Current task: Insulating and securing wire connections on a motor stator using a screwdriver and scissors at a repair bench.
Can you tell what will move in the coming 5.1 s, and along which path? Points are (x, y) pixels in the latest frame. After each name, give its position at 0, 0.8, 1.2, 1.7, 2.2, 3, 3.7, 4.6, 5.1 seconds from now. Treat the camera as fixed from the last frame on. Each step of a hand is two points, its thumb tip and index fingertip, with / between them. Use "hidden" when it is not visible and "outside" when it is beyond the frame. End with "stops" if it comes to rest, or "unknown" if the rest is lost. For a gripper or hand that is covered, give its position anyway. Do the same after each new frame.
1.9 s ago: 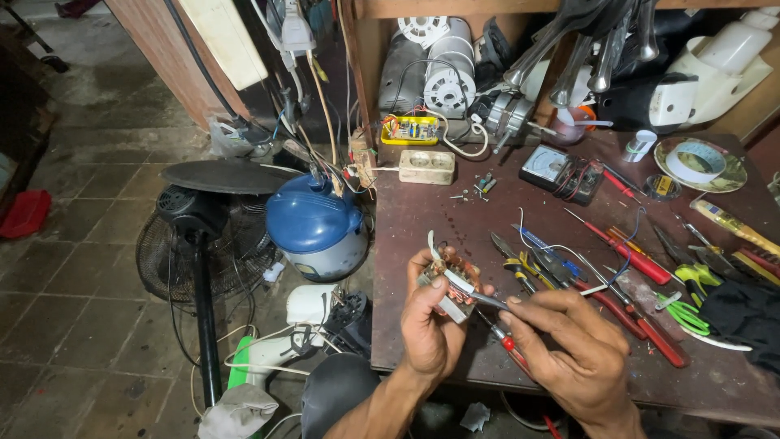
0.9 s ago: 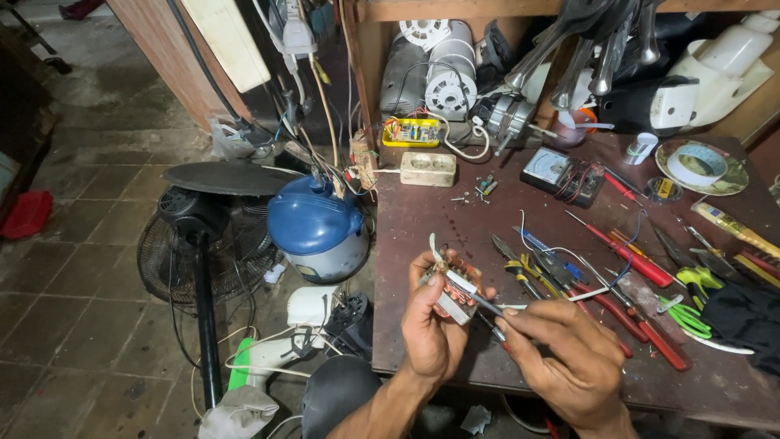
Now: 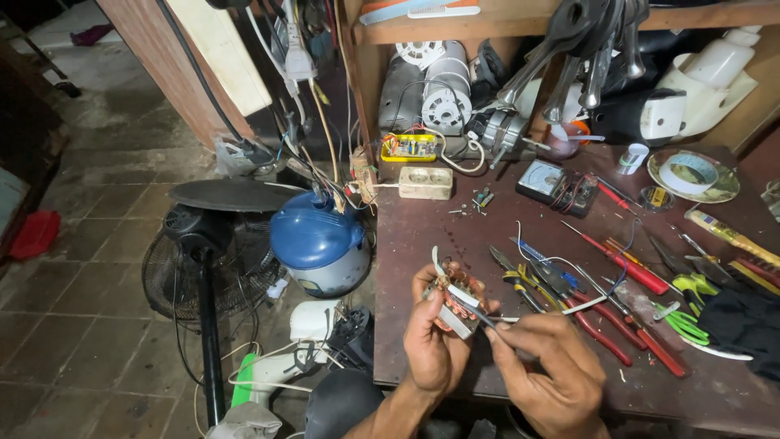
motor stator with copper windings: (456, 305) (462, 308) (463, 307) (465, 308) (459, 300) (421, 283) (411, 282) (413, 285) (420, 283)
long black insulating sleeve: (487, 320) (494, 326) (518, 341) (514, 335) (507, 323) (472, 289) (465, 290) (479, 306) (486, 305)
green-handled scissors: (679, 322) (679, 322) (679, 322) (679, 322) (679, 322) (679, 322) (679, 322) (697, 324) (725, 304)
left hand: (437, 293)/(443, 272) (449, 304)/(449, 274) (452, 307)/(453, 271) (456, 309)/(455, 275) (472, 306)/(454, 272) (398, 266)/(409, 263) (391, 271)/(408, 261) (410, 281)/(399, 261) (404, 274)/(414, 265)
right hand: (491, 331)/(501, 332) (491, 334)/(494, 322) (488, 335)/(498, 326) (498, 332)/(501, 326) (496, 331)/(501, 308) (596, 341)/(597, 332) (712, 335)/(709, 333) (726, 347)/(728, 335) (749, 274)/(751, 292)

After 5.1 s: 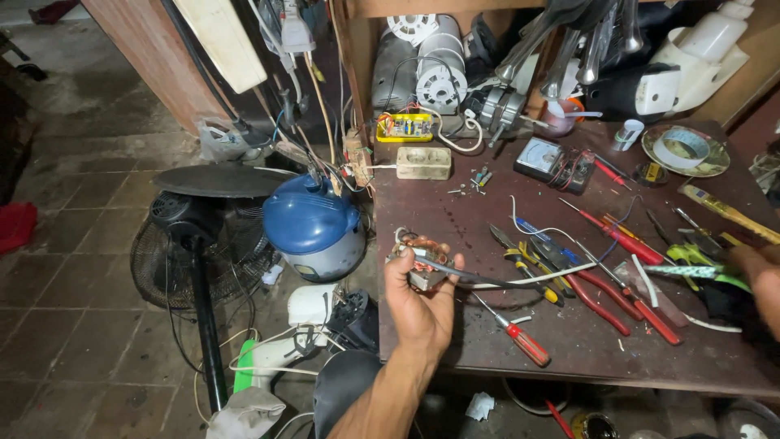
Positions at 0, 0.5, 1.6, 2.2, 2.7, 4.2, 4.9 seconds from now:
motor stator with copper windings: (425, 262) (428, 259) (451, 269) (452, 269) (448, 268) (435, 263) (428, 255)
long black insulating sleeve: (491, 282) (495, 277) (541, 291) (547, 282) (535, 281) (586, 248) (586, 248)
green-handled scissors: (713, 273) (733, 263) (492, 324) (500, 312) (496, 311) outside (634, 254)
black cloth: (739, 307) (751, 309) (685, 373) (684, 368) (670, 366) outside (727, 240)
left hand: (409, 254)/(419, 245) (427, 252)/(422, 238) (459, 270)/(437, 247) (461, 271)/(440, 247) (454, 266)/(437, 245) (418, 252)/(429, 243) (408, 251)/(426, 234)
right hand: (737, 244)/(737, 261) (725, 307)/(725, 279) (490, 360)/(483, 323) (486, 351)/(486, 315) (481, 350)/(479, 322) outside (642, 278)/(642, 267)

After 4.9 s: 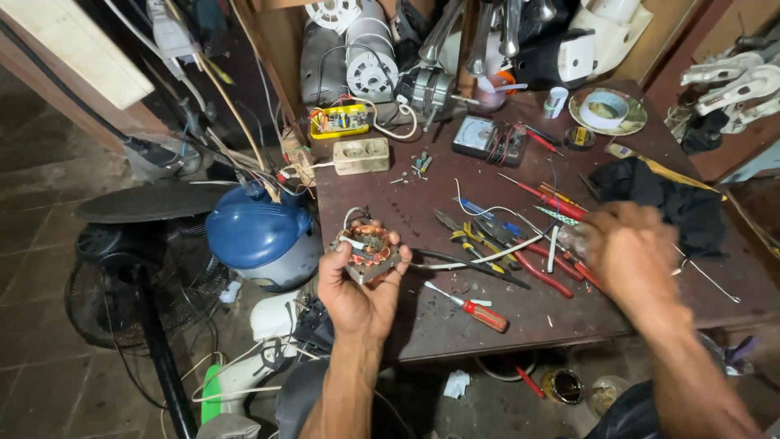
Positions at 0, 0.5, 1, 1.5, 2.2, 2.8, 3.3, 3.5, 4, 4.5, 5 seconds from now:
motor stator with copper windings: (369, 249) (365, 250) (378, 256) (398, 265) (398, 264) (403, 264) (397, 266) (398, 265) (403, 268) stops
green-handled scissors: (563, 218) (577, 230) stops
left hand: (347, 249)/(365, 228) (345, 243)/(356, 229) (332, 250)/(378, 228) (366, 259)/(377, 237) (367, 257)/(380, 238) (380, 261)/(384, 237) (417, 283)/(383, 242) (417, 287)/(383, 244) (410, 287)/(388, 247) (413, 288)/(390, 247) (405, 287)/(390, 248)
right hand: (579, 238)/(578, 227) (524, 229)/(525, 216) (489, 301)/(490, 297) (451, 281)/(445, 271) (434, 274)/(427, 260) (433, 268)/(431, 255) (436, 284)/(438, 277) (434, 287)/(438, 281) (439, 292)/(444, 284) (443, 291)/(437, 275) (443, 292)/(437, 270)

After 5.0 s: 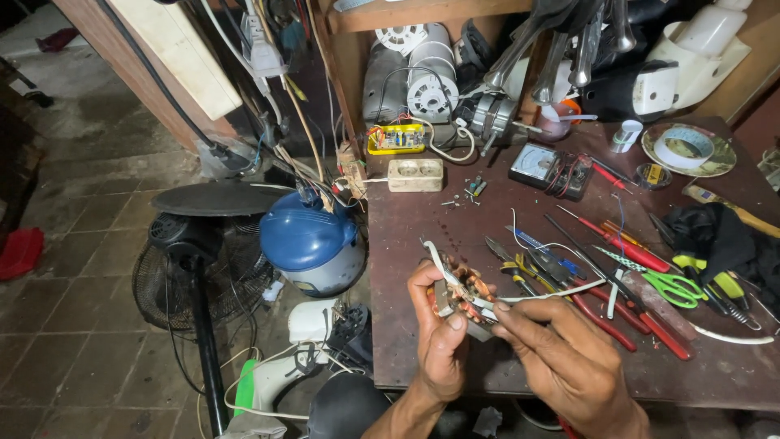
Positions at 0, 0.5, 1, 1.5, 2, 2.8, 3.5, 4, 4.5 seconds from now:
left hand: (461, 319)/(447, 275) (469, 318)/(448, 275) (480, 326)/(453, 278) (471, 310)/(453, 279) (468, 310)/(452, 279) (477, 318)/(454, 277) stops
right hand: (501, 329)/(498, 306) (501, 327)/(501, 305) (500, 341)/(506, 324) (506, 330)/(498, 318) (500, 321)/(503, 313) stops

